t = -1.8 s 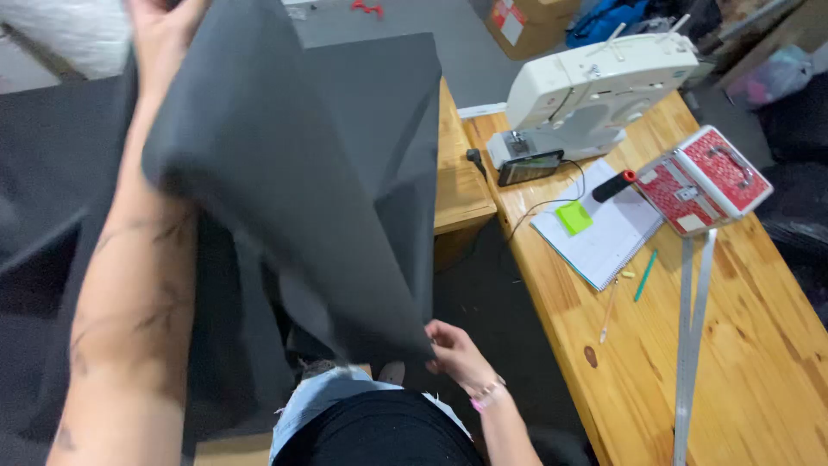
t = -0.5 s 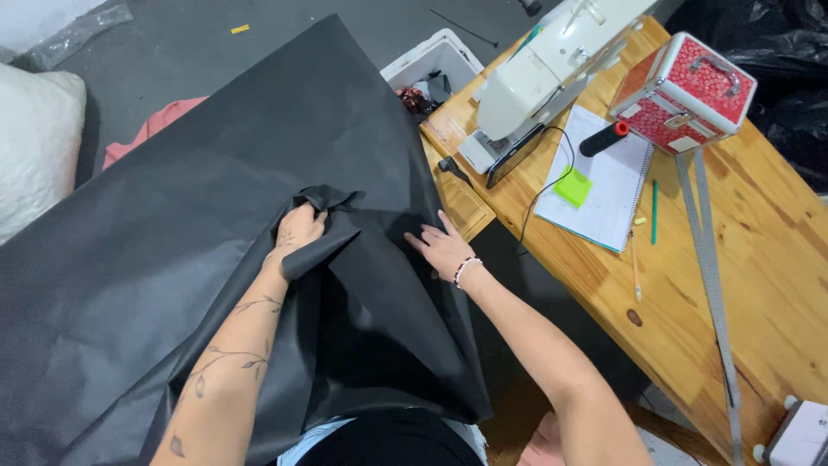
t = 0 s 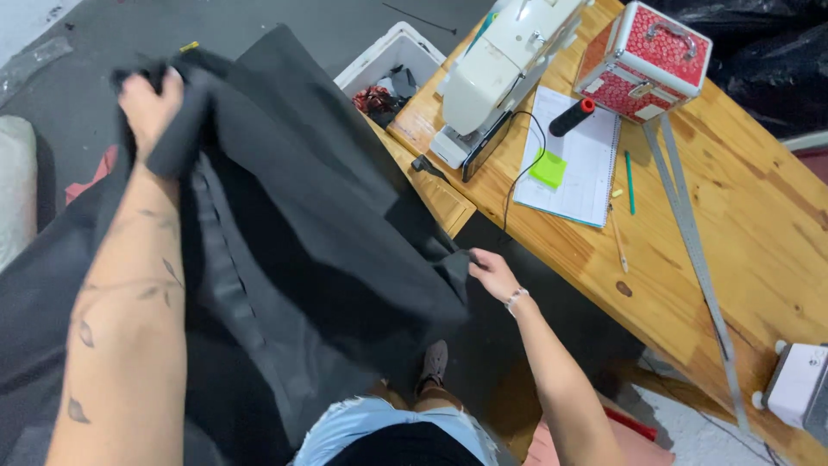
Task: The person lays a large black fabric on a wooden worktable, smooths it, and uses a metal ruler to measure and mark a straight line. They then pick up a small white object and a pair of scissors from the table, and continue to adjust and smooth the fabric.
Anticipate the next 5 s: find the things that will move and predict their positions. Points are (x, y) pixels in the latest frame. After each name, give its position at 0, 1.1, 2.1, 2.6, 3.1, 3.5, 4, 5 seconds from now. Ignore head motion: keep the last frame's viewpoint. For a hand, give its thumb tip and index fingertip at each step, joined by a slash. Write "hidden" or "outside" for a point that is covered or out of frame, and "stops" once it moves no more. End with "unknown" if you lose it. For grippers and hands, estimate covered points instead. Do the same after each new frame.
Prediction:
large black fabric: (246, 259) (261, 226) (207, 227) (220, 241) (206, 230) (211, 225) (203, 213) (170, 360)
left hand: (172, 70)/(163, 84) (87, 36)/(58, 32) (27, 160)/outside (43, 190)/(25, 165) (290, 183)/(272, 120) (216, 158)/(221, 154) (267, 171)/(233, 140) (345, 380)/(292, 356)
right hand: (464, 267)/(458, 259) (578, 324)/(583, 322) (521, 283)/(527, 279) (495, 292)/(504, 295) (487, 293)/(490, 296) (459, 305)/(469, 307) (474, 292)/(472, 293) (475, 251)/(471, 260)

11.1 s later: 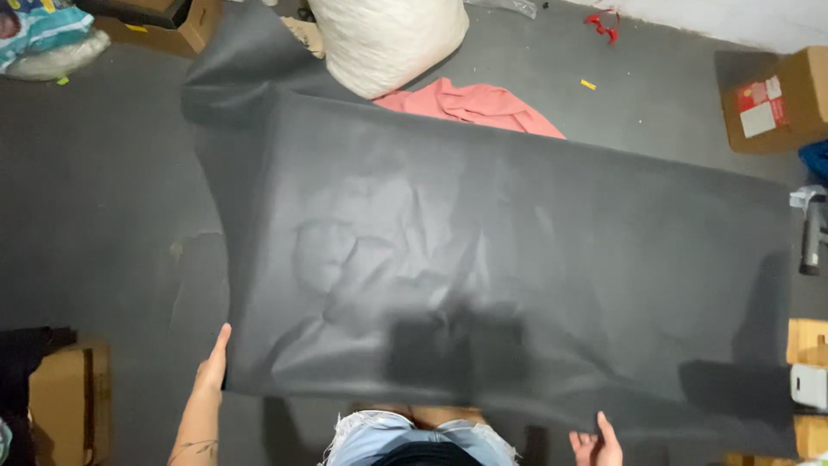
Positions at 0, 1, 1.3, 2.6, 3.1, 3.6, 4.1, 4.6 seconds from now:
large black fabric: (479, 265) (458, 230) (452, 86) (429, 275) (464, 296) (503, 329) stops
left hand: (227, 326)/(220, 356) (116, 226)/(155, 244) unknown
right hand: (598, 413)/(596, 427) (750, 304)/(735, 311) outside outside outside outside outside outside

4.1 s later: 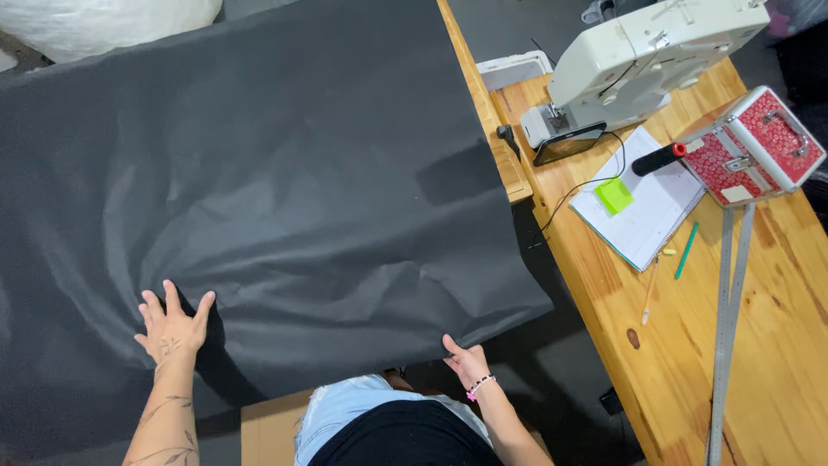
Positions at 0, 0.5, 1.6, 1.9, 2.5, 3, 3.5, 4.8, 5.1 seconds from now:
large black fabric: (259, 214) (258, 213) (272, 203) (362, 145) stops
left hand: (210, 293)/(166, 285) (213, 292)/(171, 276) (214, 290)/(168, 272) (213, 294)/(183, 261) (457, 270)/(470, 258) (637, 348)/(663, 333) (668, 355)/(695, 337) outside outside
right hand: (444, 338)/(446, 336) (444, 339)/(468, 356) (454, 333)/(458, 332) (454, 320)/(452, 317) (528, 296)/(528, 290) (757, 419)/(826, 459) outside outside outside

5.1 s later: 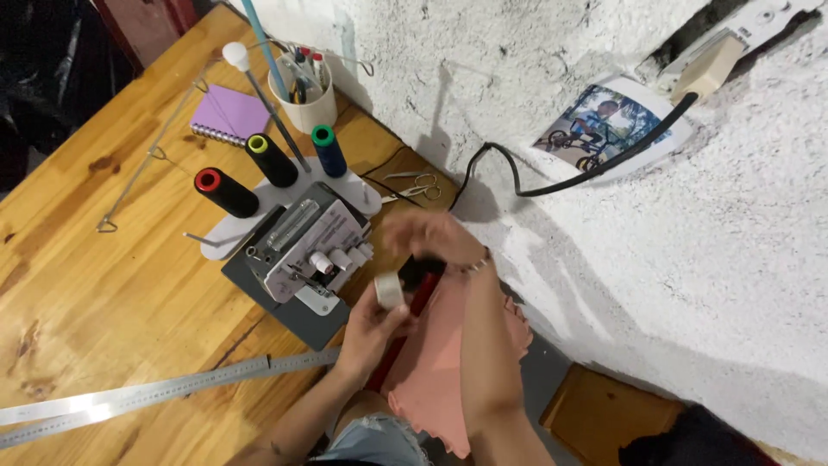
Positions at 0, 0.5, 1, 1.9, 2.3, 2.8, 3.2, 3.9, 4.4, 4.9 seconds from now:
small translucent plastic pin box: (389, 290) (343, 349) (329, 352) outside outside outside outside outside outside outside
translucent plastic box lid: hidden hidden hidden hidden hidden outside (67, 446) (88, 443) stops
small metal scissors: (411, 190) (396, 189) (417, 194) outside outside outside stops
left hand: (404, 304)/(402, 286) (356, 368)/(354, 336) (344, 379)/(338, 355) outside outside outside outside outside outside outside
right hand: (427, 229)/(399, 248) (413, 200)/(405, 193) (441, 201)/(440, 199) outside/(95, 451) outside outside outside/(36, 441) outside outside outside

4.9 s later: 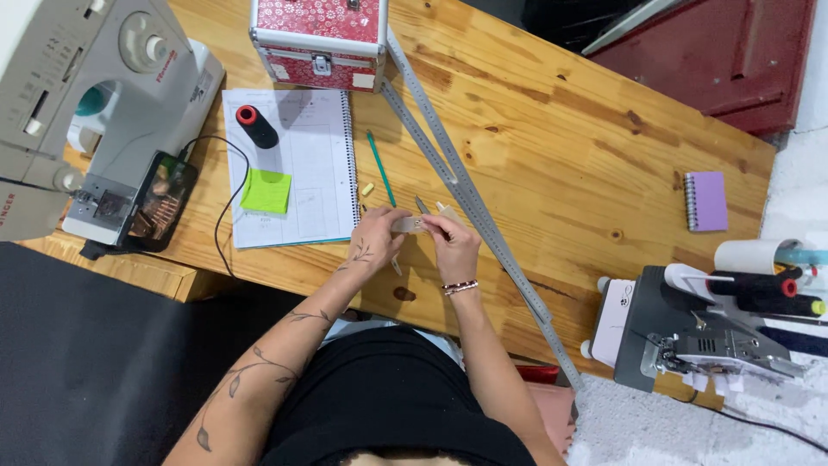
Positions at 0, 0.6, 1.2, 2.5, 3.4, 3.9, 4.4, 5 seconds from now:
large black fabric: (71, 349) (71, 349) (71, 349) (71, 349) (71, 349) outside outside outside
bunch of sewing pins: hidden hidden (442, 209) (48, 389) (21, 396) stops
left hand: (403, 237)/(410, 216) (414, 237)/(421, 216) (405, 254)/(395, 220) outside outside outside outside outside
right hand: (423, 223)/(420, 218) (429, 221)/(427, 219) (447, 214)/(454, 207) (47, 389)/(38, 380) (136, 301)/(150, 283) (183, 303)/(186, 289) (187, 299)/(184, 289) (187, 289)/(191, 280)

